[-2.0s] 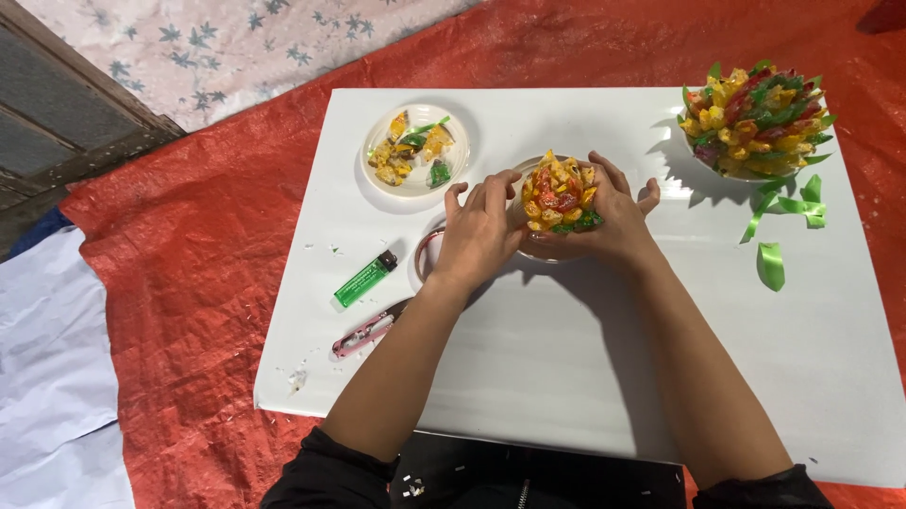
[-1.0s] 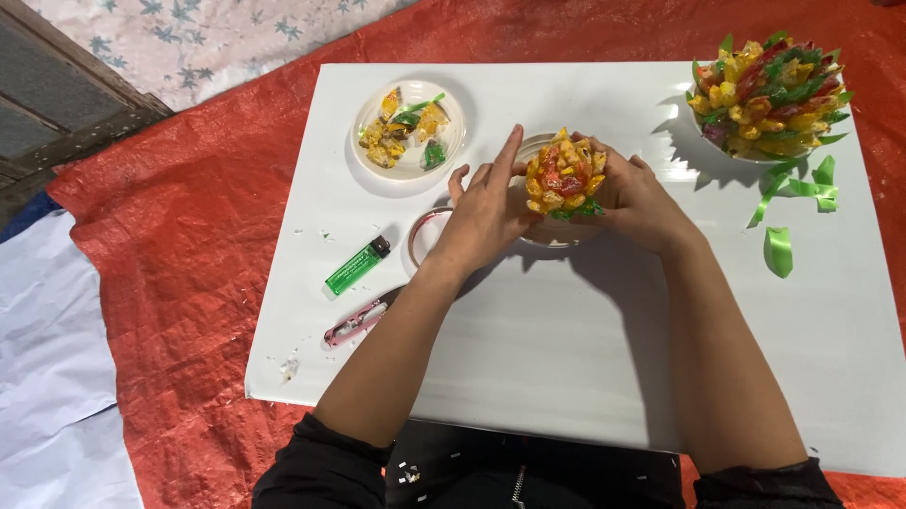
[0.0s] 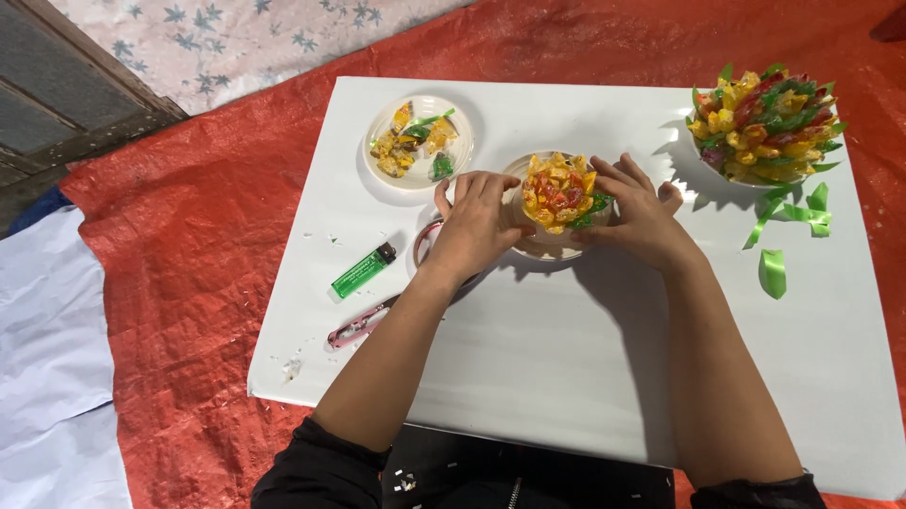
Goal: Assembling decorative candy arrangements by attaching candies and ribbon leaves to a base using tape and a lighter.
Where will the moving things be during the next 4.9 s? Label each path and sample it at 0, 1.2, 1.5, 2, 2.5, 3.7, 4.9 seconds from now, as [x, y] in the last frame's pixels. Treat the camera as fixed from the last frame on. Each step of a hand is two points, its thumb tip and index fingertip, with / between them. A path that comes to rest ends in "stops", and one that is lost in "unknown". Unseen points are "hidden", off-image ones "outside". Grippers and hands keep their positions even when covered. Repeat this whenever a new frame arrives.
roll of double-sided tape: [432, 246] [432, 246] [432, 246] [432, 246] [432, 246] [432, 246] [486, 251]
green wrapped candy: [442, 167] [442, 167] [442, 167] [442, 167] hidden [558, 214] [542, 252]
left hand: [521, 236]/[516, 184] [525, 235]/[520, 190] [523, 237]/[519, 191] [451, 173]/[436, 142] [442, 174]/[439, 168] [560, 232]/[530, 156] [461, 266]/[458, 267]
right hand: [563, 238]/[576, 186] [559, 233]/[579, 181] [559, 234]/[579, 181] [562, 233]/[586, 182] [599, 220]/[607, 163] [571, 195]/[562, 216] [514, 255]/[493, 235]

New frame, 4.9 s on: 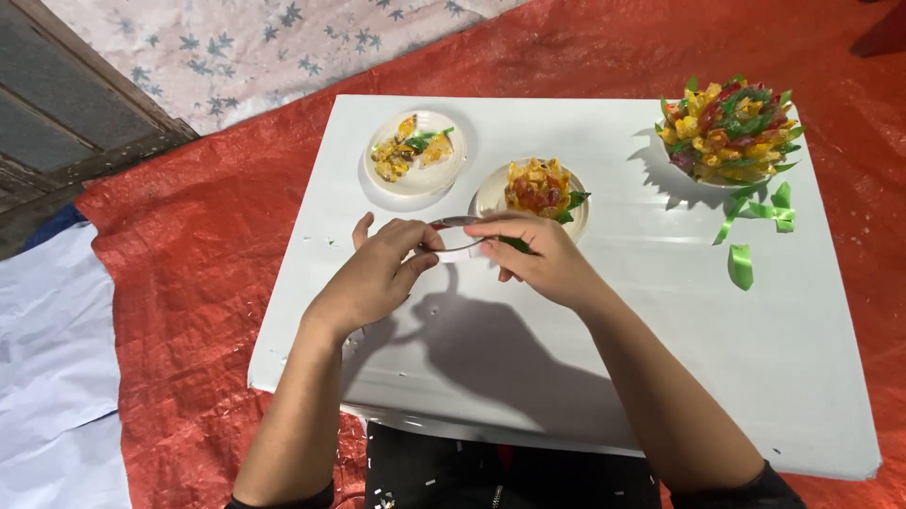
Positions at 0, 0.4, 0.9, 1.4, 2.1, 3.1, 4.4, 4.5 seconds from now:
roll of double-sided tape: [453, 235] [474, 201] [486, 194] [488, 194] [471, 212] [469, 220] [456, 224] [441, 246]
pink thread snips: [343, 302] [343, 302] [379, 295] [406, 275] [488, 274] [497, 271] [418, 309] [354, 301]
green wrapped candy: [515, 245] [533, 221] [546, 216] hidden hidden hidden [518, 242] [500, 263]
left hand: [438, 256]/[437, 258] [380, 295]/[388, 262] [361, 320]/[369, 286] [426, 298]/[435, 305] [480, 293]/[490, 330] [487, 287]/[499, 329] [428, 334]/[428, 332] [367, 322]/[348, 319]
right hand: [487, 245]/[469, 229] [507, 227]/[497, 219] [516, 226]/[519, 233] [527, 224]/[523, 219] [512, 234]/[506, 228] [511, 249]/[506, 245] [491, 266]/[478, 238] [469, 289]/[458, 265]

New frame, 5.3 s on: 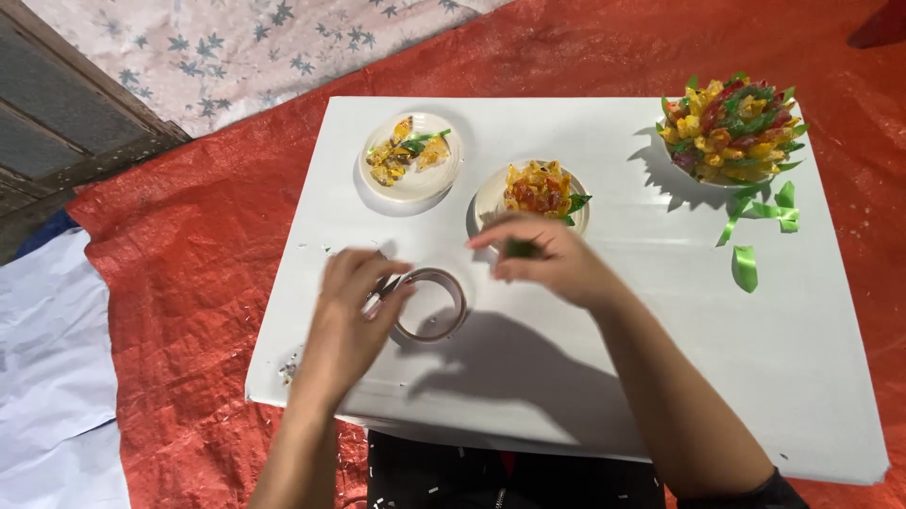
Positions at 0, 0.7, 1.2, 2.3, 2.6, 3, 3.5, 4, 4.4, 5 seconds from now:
green wrapped candy: [520, 249] [586, 194] [534, 206] [555, 172] [549, 173] [550, 171] [551, 174] [549, 182] [529, 185] [534, 181]
left hand: [412, 286]/[410, 266] [544, 213]/[542, 206] [533, 203]/[504, 147] [539, 209]/[552, 198] [528, 200]/[544, 193] [524, 195]/[541, 189] [525, 198]/[540, 193] [519, 201]/[528, 192] [526, 203]/[526, 206] [530, 197]/[531, 198]
right hand: [484, 268]/[472, 244] [567, 213]/[566, 136] [531, 226]/[605, 122] [563, 193]/[553, 203] [560, 190]/[548, 199] [557, 189]/[545, 196] [551, 196]/[549, 198] [553, 202]/[551, 208] [535, 206]/[536, 213] [535, 197]/[543, 204]

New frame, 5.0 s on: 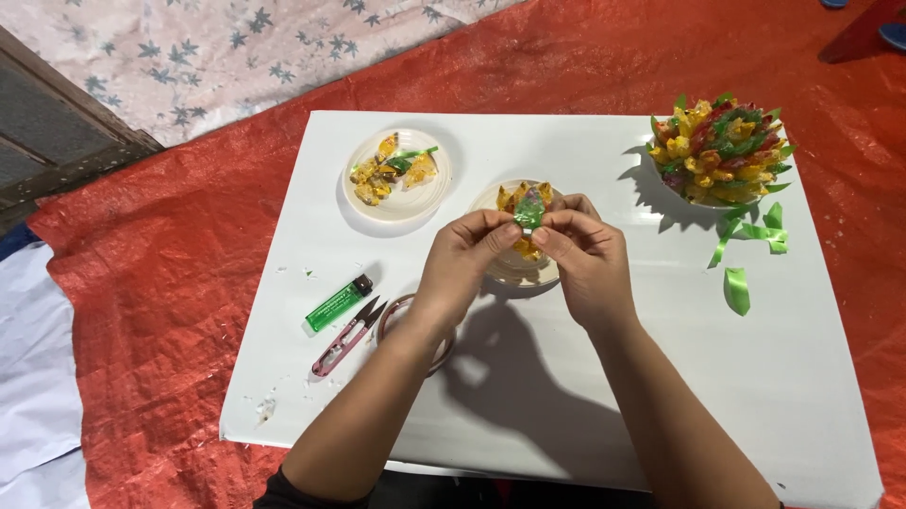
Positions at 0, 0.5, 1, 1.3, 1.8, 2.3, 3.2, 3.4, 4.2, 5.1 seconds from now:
small candy flower on cup-and-plate base: [522, 239] [522, 239] [522, 239] [522, 239] [522, 239] [522, 239] [524, 230] [520, 228] stops
green wrapped candy: [528, 212] [530, 209] [525, 208] [517, 214] [525, 215] [592, 191] [484, 248] [494, 268] [489, 248] [495, 252]
left hand: [524, 230]/[525, 229] [517, 234]/[518, 232] [512, 236]/[509, 238] [504, 238]/[504, 242] [505, 243]/[509, 241] [563, 338]/[585, 334] [476, 254]/[480, 241] [482, 275]/[485, 268] [476, 255]/[480, 246] [481, 260]/[486, 252]
right hand: [529, 229]/[538, 236] [538, 225]/[539, 228] [531, 226]/[534, 232] [525, 231]/[529, 240] [533, 231]/[537, 239] [606, 205]/[605, 225] [554, 269]/[618, 162] [544, 280]/[608, 164] [525, 260]/[562, 173] [519, 256]/[533, 211]

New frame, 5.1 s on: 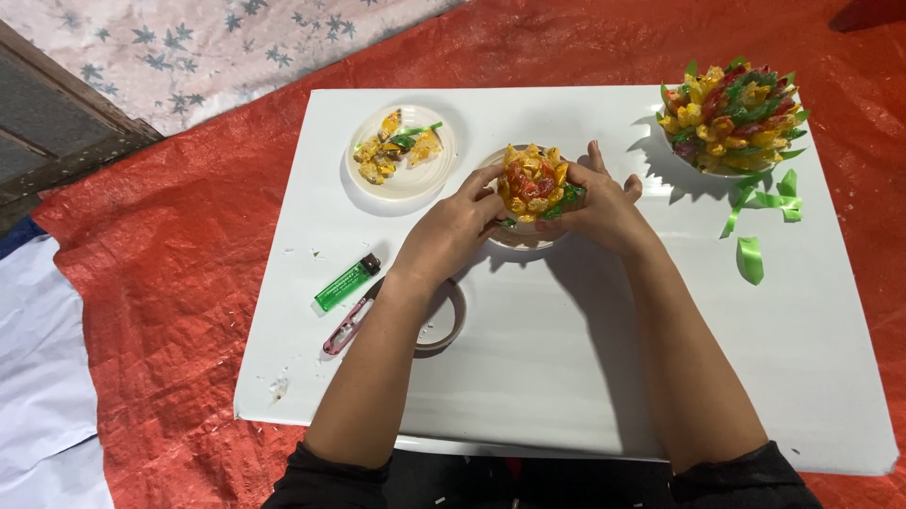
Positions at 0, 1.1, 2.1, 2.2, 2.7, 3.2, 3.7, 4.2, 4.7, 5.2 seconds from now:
left hand: [493, 230]/[498, 222] [491, 230]/[503, 225] [492, 229]/[496, 227] [491, 230]/[497, 226] [492, 231]/[496, 228] [492, 227]/[499, 221] [496, 224]/[502, 216] [489, 222]/[502, 144] [509, 232]/[498, 143] [510, 225]/[490, 139]
right hand: [530, 227]/[543, 181] [532, 228]/[545, 183] [531, 228]/[545, 183] [529, 228]/[542, 183] [529, 228]/[543, 184] [532, 228]/[546, 187] [532, 229]/[546, 185] [531, 228]/[544, 181] [530, 238]/[567, 151] [520, 237]/[568, 142]

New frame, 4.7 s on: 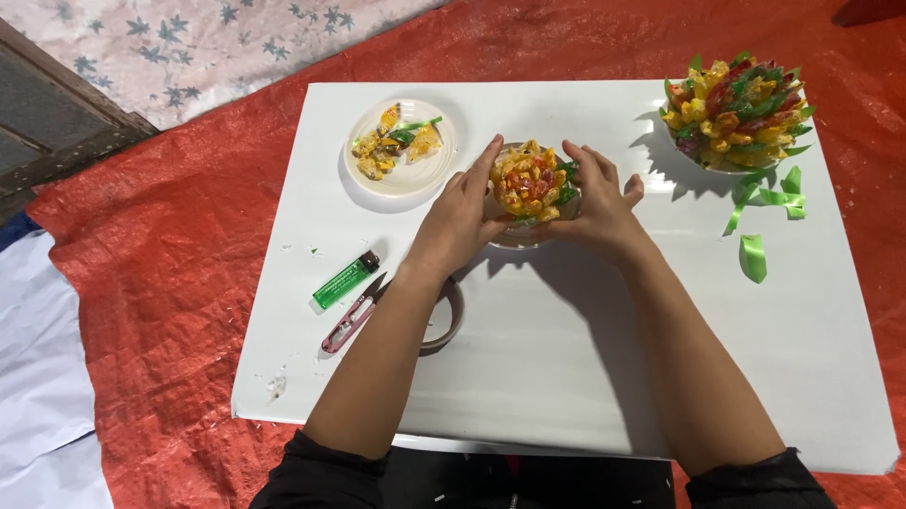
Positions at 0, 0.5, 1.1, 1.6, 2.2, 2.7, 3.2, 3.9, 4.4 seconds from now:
green wrapped candy: [521, 222] [523, 221] [526, 219] [529, 221] [529, 217] [536, 219] stops
left hand: [509, 229]/[499, 138] [510, 222]/[491, 134] [513, 225]/[479, 138] [517, 232]/[483, 149] [515, 233]/[484, 146] [521, 236]/[476, 146] [500, 225]/[476, 141] [525, 240]/[496, 187] [540, 240]/[496, 186]
right hand: [531, 235]/[569, 146] [520, 234]/[570, 137] [531, 232]/[558, 170] [535, 232]/[567, 136] [534, 233]/[580, 132] [538, 231]/[592, 129] [536, 232]/[588, 133] [535, 233]/[579, 136] [535, 234]/[589, 129]

